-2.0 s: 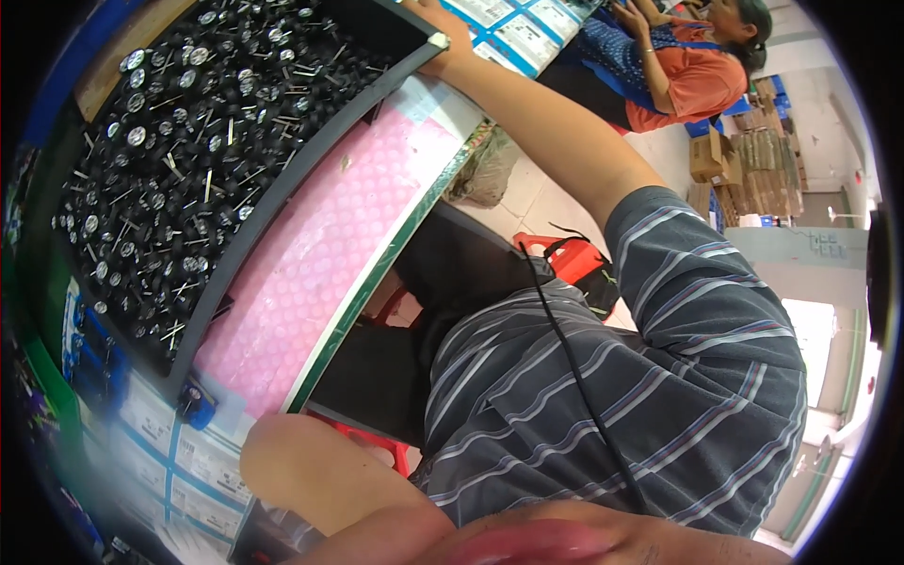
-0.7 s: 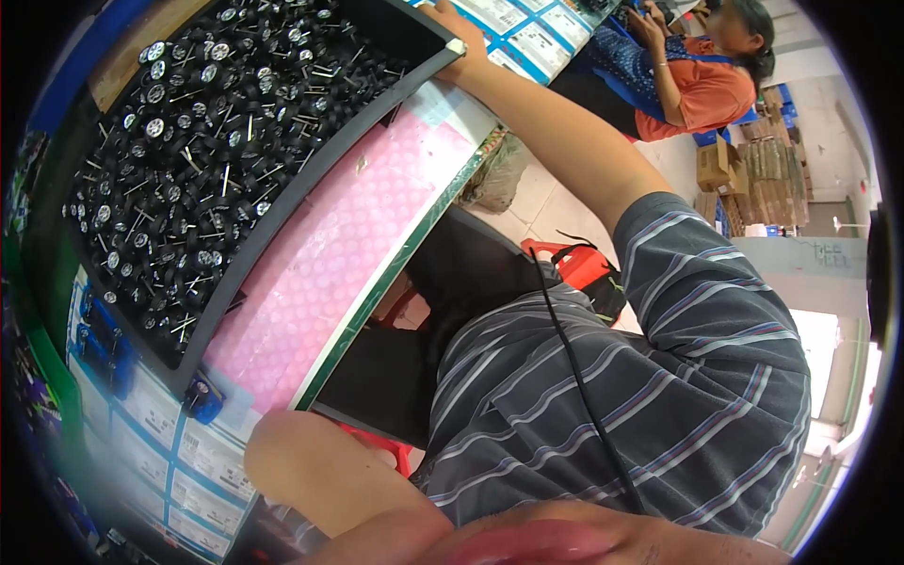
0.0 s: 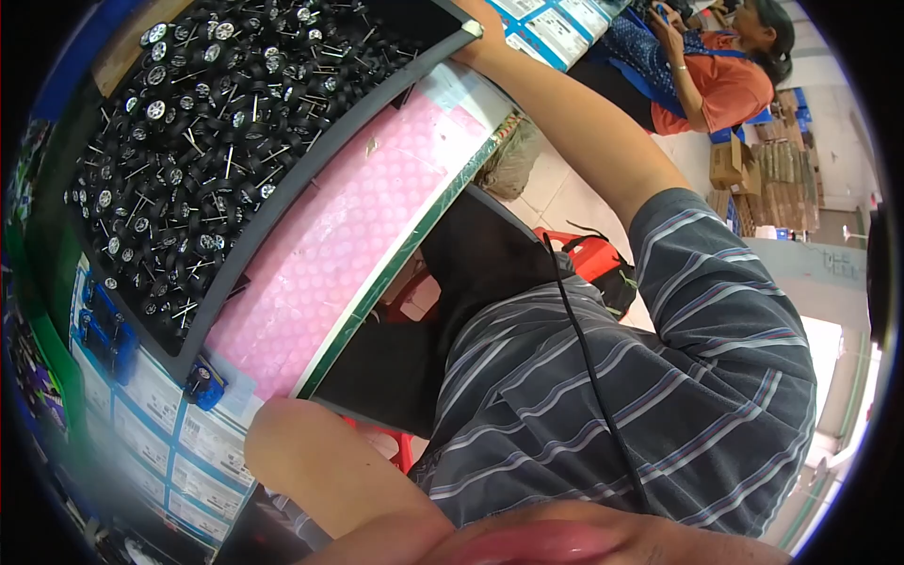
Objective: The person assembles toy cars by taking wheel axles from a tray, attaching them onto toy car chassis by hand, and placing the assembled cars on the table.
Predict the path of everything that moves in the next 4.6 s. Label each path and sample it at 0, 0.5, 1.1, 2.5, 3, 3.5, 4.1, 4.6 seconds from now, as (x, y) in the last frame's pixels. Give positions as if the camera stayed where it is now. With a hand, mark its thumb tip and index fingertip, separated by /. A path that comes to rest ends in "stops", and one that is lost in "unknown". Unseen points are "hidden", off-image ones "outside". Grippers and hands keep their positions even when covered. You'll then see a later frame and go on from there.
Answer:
blue toy car: hidden hidden hidden hidden hidden (504, 87) (405, 320) (411, 324)
right hand: (438, 3)/(439, 2) (419, 18)/(431, 7) (419, 28)/(427, 1) (580, 10)/(599, 1) (559, 17)/(580, 6) (544, 130)/(549, 84) (477, 332)/(440, 281) (472, 336)/(439, 287)

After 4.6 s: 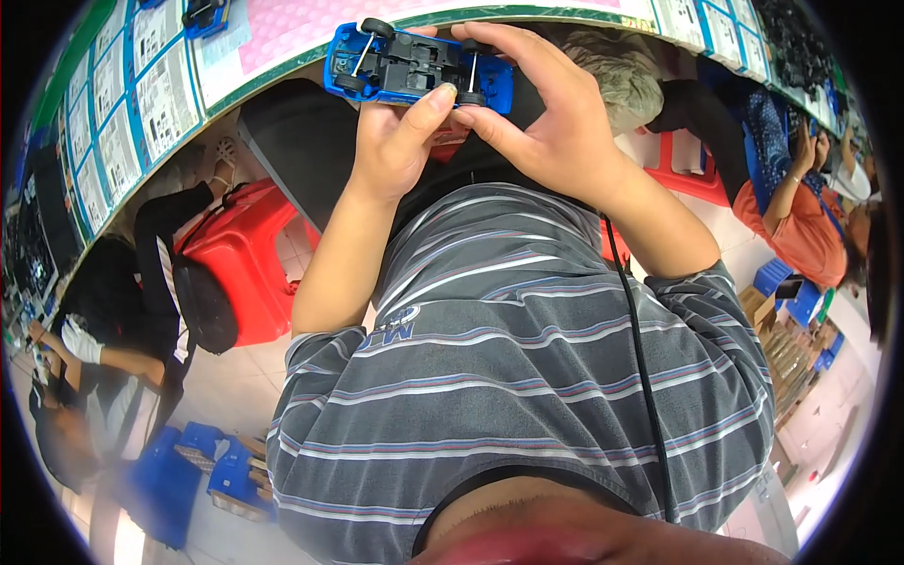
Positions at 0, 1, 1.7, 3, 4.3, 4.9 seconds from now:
blue toy car: (418, 68) (391, 85) (142, 116) (149, 63) stops
blue toy car: hidden hidden hidden (748, 41) (396, 38) (420, 25)
left hand: (442, 91)/(435, 34) (447, 125)/(434, 78) (134, 126)/(134, 113) (222, 108)/(217, 101) (389, 31)/(422, 31) (412, 26)/(441, 15)
right hand: (465, 118)/(477, 32) (391, 121)/(368, 44) outside (744, 49)/(760, 55) outside (507, 14)/outside

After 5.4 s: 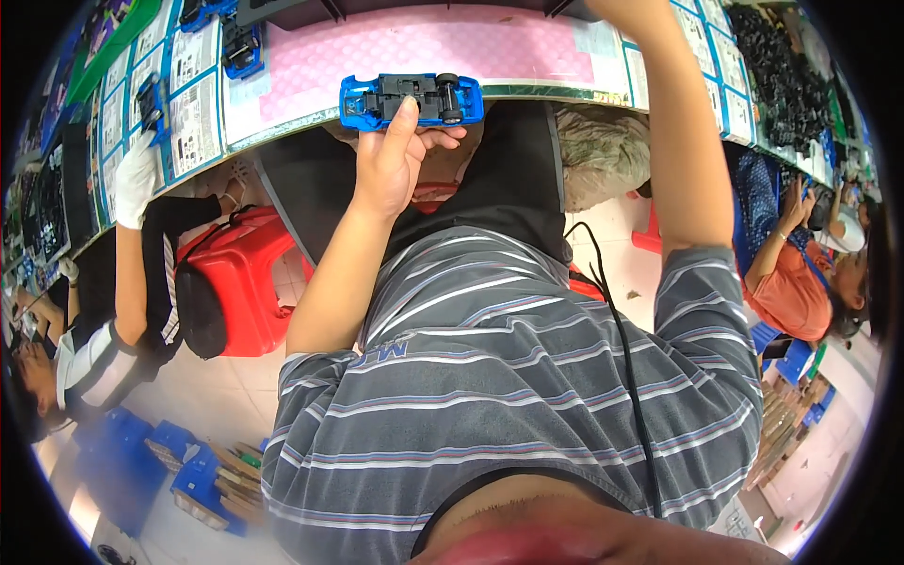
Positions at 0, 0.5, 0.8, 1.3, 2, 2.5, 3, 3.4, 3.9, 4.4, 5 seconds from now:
blue toy car: (411, 102) (384, 111) (395, 111) (399, 119) (397, 111) (247, 126) (190, 89) (198, 86) stops
blue toy car: hidden hidden hidden hidden (739, 96) (739, 96) (725, 89) (715, 81) (486, 115) (421, 115) (446, 101)
axle with black wheels: (449, 97) (424, 104) (434, 105) (440, 115) hidden hidden hidden hidden hidden hidden hidden
left hand: (411, 103)/(434, 88) (387, 109)/(415, 98) (394, 107)/(424, 97) (404, 114)/(431, 103) (434, 134)/(440, 130) (227, 132)/(231, 126) (172, 86)/(183, 85) (270, 88)/(255, 84) (482, 113)/(485, 84) (425, 117)/(429, 85) (440, 104)/(449, 79)
right hand: outside outside outside outside (398, 137)/(388, 84) (669, 62)/(686, 53) (720, 95)/(734, 69) (705, 92)/(720, 80) outside outside (542, 9)/(559, 2)

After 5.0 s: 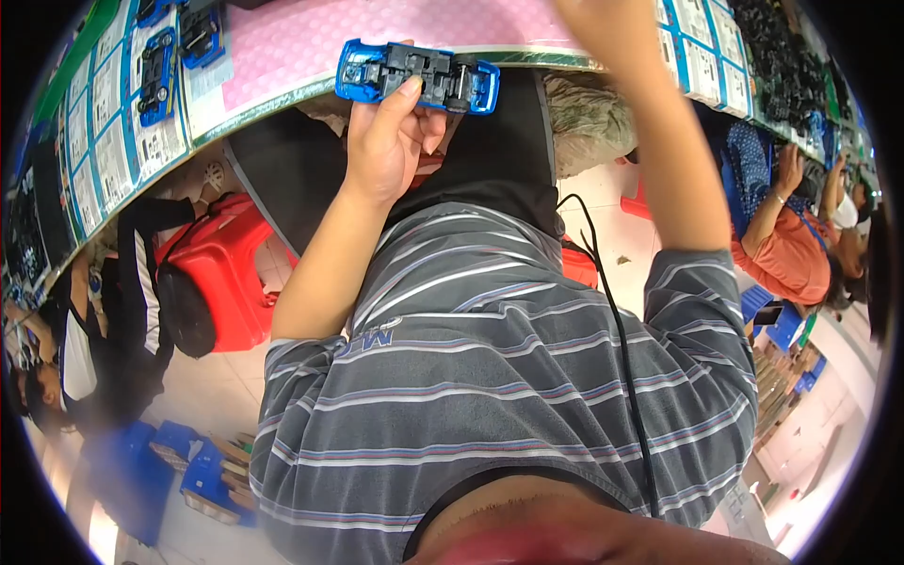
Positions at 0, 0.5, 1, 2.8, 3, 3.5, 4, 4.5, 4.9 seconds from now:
blue toy car: (417, 78) (384, 93) (394, 89) (352, 121) (344, 115) (242, 127) (102, 144) (134, 100) (128, 96)
left hand: (411, 80)/(420, 52) (381, 94)/(394, 63) (389, 87)/(405, 81) (350, 114)/(368, 93) (328, 116)/(345, 88) (241, 135)/(238, 113) (99, 148)/(100, 143) (127, 104)/(128, 102) (120, 125)/(125, 120)
right hand: outside outside outside (416, 113)/(411, 55) (401, 148)/(394, 74) (475, 6)/outside outside outside outside

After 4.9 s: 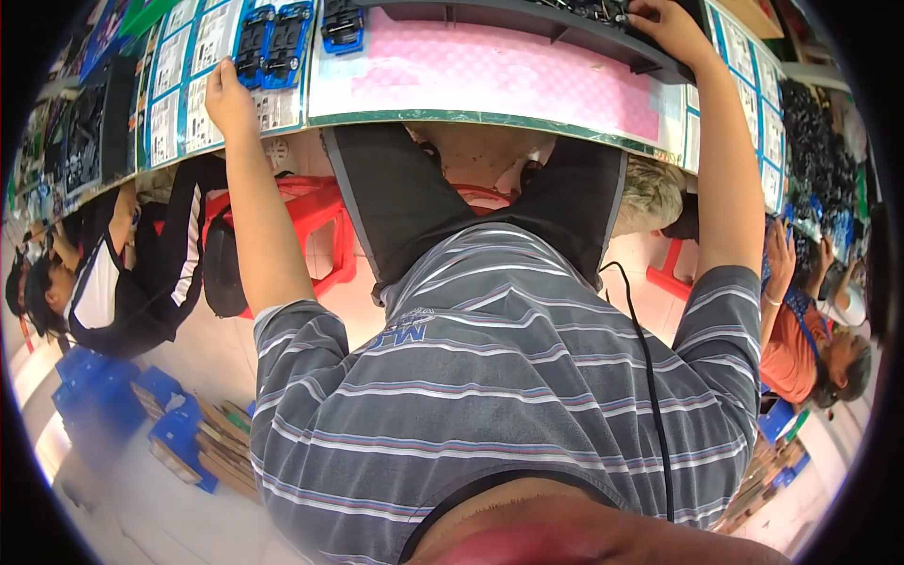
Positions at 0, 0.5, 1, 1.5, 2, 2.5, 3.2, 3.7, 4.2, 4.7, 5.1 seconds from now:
blue toy car: hidden (768, 150) (768, 150) (736, 152) (696, 156) (576, 129) (546, 124) (560, 130) (545, 133) (539, 134) (536, 139)
left hand: (229, 61)/(232, 59) (220, 67)/(225, 63) (273, 130)/(274, 127) (325, 107)/(324, 102) (602, 163)/(603, 144) (566, 127)/(567, 112) (545, 127)/(549, 112) (554, 130)/(554, 133) (543, 134)/(545, 127) (538, 135)/(541, 132) (550, 140)/(548, 139)
right hand: (633, 20)/(640, 15) (646, 20)/(648, 13) (743, 130)/(752, 125) (771, 181)/(787, 175) (693, 191)/(714, 172) (656, 3)/(667, 0) (667, 3)/outside (640, 4)/(644, 5) (636, 27)/(635, 2) (639, 26)/(632, 7) (639, 61)/(643, 46)

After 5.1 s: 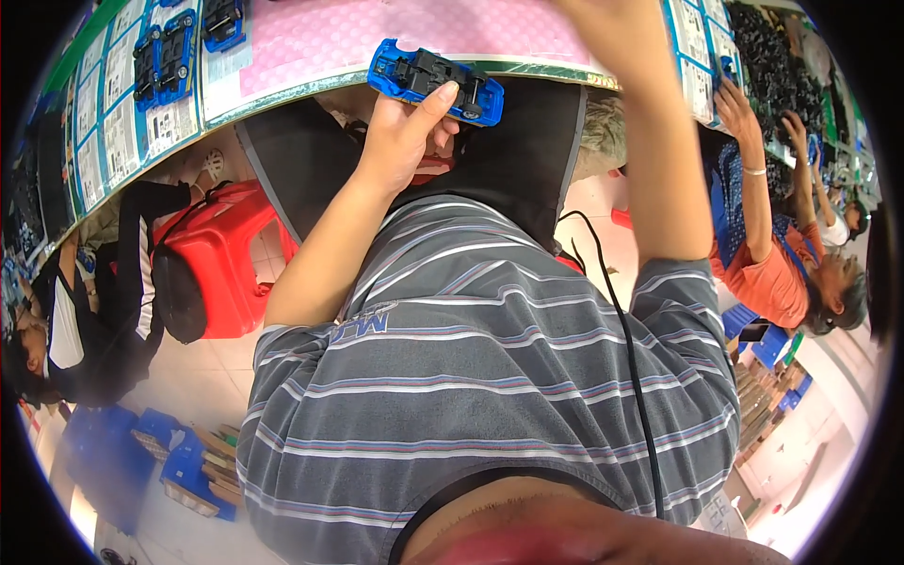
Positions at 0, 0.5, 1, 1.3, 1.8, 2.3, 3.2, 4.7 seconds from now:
blue toy car: (435, 82) (413, 70) (370, 42) (370, 42) (370, 42) (370, 42) (371, 39) outside
axle with black wheels: hidden (419, 47) (428, 39) (409, 56) (420, 75) (402, 58) hidden hidden
left hand: (460, 83)/(462, 83) (444, 81)/(443, 77) (379, 43)/(332, 24) (402, 80)/(409, 55) (418, 99)/(421, 79) (363, 88)/(389, 71) (363, 68)/(367, 60) unknown
right hand: outside (425, 76)/(439, 47) (430, 63)/(445, 51) (419, 77)/(427, 65) (433, 98)/(433, 90) (396, 78)/(412, 26) (394, 68)/(401, 11) (504, 10)/(507, 7)

